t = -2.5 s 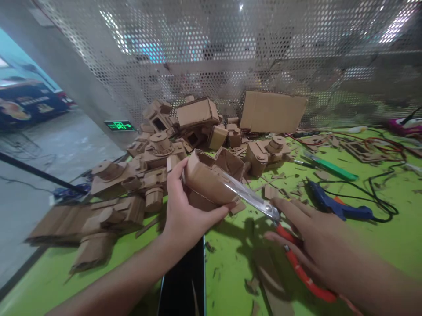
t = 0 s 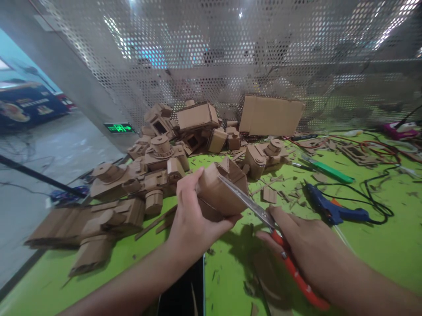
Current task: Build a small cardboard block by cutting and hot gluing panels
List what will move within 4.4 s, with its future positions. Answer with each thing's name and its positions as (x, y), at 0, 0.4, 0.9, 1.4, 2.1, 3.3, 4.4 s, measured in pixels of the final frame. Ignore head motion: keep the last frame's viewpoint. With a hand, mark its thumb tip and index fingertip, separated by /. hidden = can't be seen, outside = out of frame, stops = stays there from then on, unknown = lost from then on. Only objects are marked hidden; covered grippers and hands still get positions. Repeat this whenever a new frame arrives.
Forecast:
open cardboard box: (223, 190) (220, 186) (221, 186) (211, 180) (203, 189) (183, 199) (211, 157)
scissors with red and yellow handles: (270, 223) (270, 225) (277, 220) (282, 194) (251, 190) (281, 228) (281, 228)
square cardboard panel: hidden hidden hidden (214, 211) hidden hidden (224, 192)
left hand: (233, 211)/(204, 169) (238, 207)/(204, 166) (235, 207)/(203, 165) (199, 180)/(191, 155) (166, 159)/(196, 159) (173, 163)/(195, 163) (196, 195)/(203, 164)
right hand: (263, 232)/(273, 232) (261, 238)/(270, 238) (264, 233)/(268, 227) (292, 204)/(287, 193) (245, 201)/(247, 196) unknown

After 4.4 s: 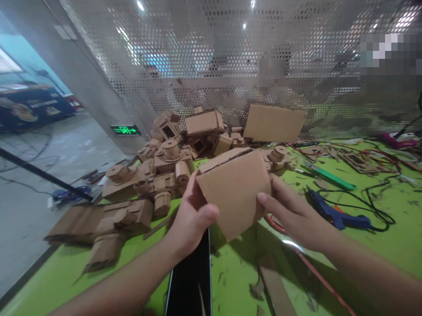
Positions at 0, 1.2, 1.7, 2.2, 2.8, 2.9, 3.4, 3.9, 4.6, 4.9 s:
open cardboard box: (221, 162) (226, 177) (225, 178) (209, 187) (215, 181) (215, 181) (210, 198) (224, 181) (232, 189) (232, 191)
square cardboard panel: (235, 195) (243, 212) (245, 214) (247, 211) (247, 216) (247, 216) (247, 214) (243, 215) (244, 222) (245, 224)
left hand: (210, 196)/(213, 168) (229, 216)/(215, 177) (236, 225)/(219, 181) (227, 220)/(218, 180) (224, 201)/(217, 180) (226, 201)/(217, 181) (235, 209)/(219, 181) (241, 216)/(219, 182) (233, 232)/(227, 185) (235, 237)/(230, 189)
right hand: (256, 194)/(249, 194) (257, 203)/(267, 200) (262, 194)/(262, 206) (266, 185)/(257, 198) (257, 185)/(257, 201) (257, 184)/(256, 200) (260, 181)/(251, 190) (259, 192)/(254, 191) (265, 211)/(263, 185) (265, 211)/(261, 188)

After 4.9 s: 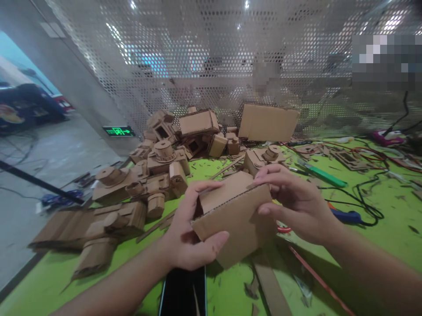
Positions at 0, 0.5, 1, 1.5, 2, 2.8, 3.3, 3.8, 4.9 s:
open cardboard box: (224, 190) (223, 186) (222, 184) (255, 171) (238, 188) (234, 189) (231, 189) (237, 188) (253, 212)
square cardboard panel: (236, 224) (236, 220) (236, 218) (235, 206) (229, 210) (217, 217) (210, 213) (225, 235) (239, 184)
left hand: (227, 237)/(222, 189) (228, 225)/(218, 185) (229, 214)/(219, 184) (220, 191)/(217, 183) (234, 211)/(213, 163) (243, 240)/(209, 169) (242, 223)/(214, 174) (209, 191)/(213, 171) unknown
right hand: (257, 210)/(253, 187) (257, 202)/(255, 180) (255, 201)/(250, 177) (248, 204)/(251, 167) (260, 214)/(251, 167) (250, 219)/(238, 194) (248, 222)/(230, 198) (251, 221)/(232, 216) (270, 247)/(260, 180)

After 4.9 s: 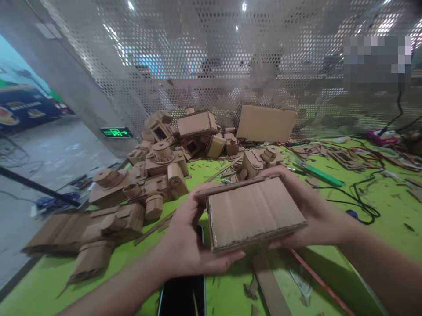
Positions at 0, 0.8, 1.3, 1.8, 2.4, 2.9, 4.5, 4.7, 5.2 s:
open cardboard box: (252, 212) (245, 208) (244, 215) (247, 216) (240, 220) (246, 225) (251, 223) (254, 238) (251, 243)
square cardboard panel: (237, 184) (230, 188) (229, 188) (231, 187) (233, 195) (237, 194) (209, 188) (216, 190) (205, 197)
right hand: (269, 247)/(259, 180) (269, 182)/(268, 177) (257, 186)/(256, 181) (254, 183)/(259, 186) (254, 187)/(254, 185) (260, 184)/(266, 192) (270, 225)/(274, 208) (269, 229)/(276, 214) (281, 217)/(265, 195)

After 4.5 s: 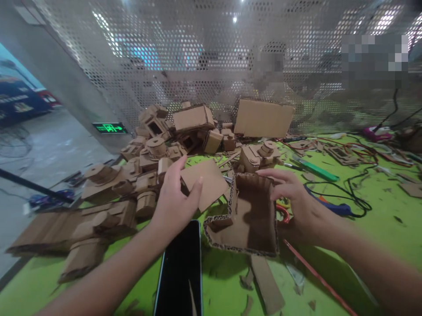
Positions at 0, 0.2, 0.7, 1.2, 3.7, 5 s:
open cardboard box: (247, 218) (249, 232) (247, 237) (213, 218) (227, 242) (227, 242)
square cardboard panel: (206, 183) (215, 185) (200, 189) stops
blue hot glue gun: (332, 207) (332, 207) (332, 207) (316, 202) (299, 218) (300, 223)
left hand: (202, 179)/(195, 162) (212, 195)/(221, 183) (248, 215)/(237, 194) (211, 202)/(206, 192) (226, 253)/(208, 210) (229, 251)/(207, 207)
right hand: (265, 219)/(270, 203) (265, 223)/(271, 208) (276, 212)/(261, 190) (326, 209)/(311, 203) (284, 220)/(289, 220) (278, 228)/(291, 235)

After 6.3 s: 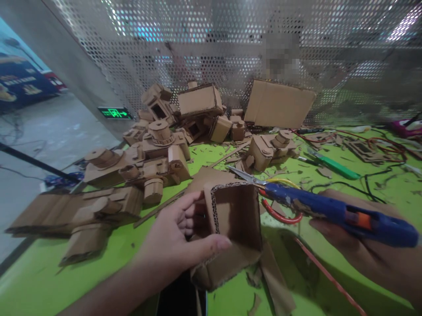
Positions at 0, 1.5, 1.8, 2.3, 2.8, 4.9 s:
open cardboard box: (232, 230) (228, 225) (226, 222) (221, 215) (217, 208) (215, 205)
blue hot glue gun: (336, 212) (337, 209) (334, 211) (328, 221) (333, 223) (331, 227)
left hand: (234, 243)/(216, 197) (231, 239)/(216, 194) (228, 234)/(213, 190) (222, 226)/(208, 186) (219, 216)/(202, 182) (215, 214)/(200, 180)
right hand: (309, 221)/(321, 232) (316, 214)/(325, 230) (309, 219)/(324, 233) (311, 232)/(321, 239) (315, 234)/(312, 225) (307, 235)/(326, 250)

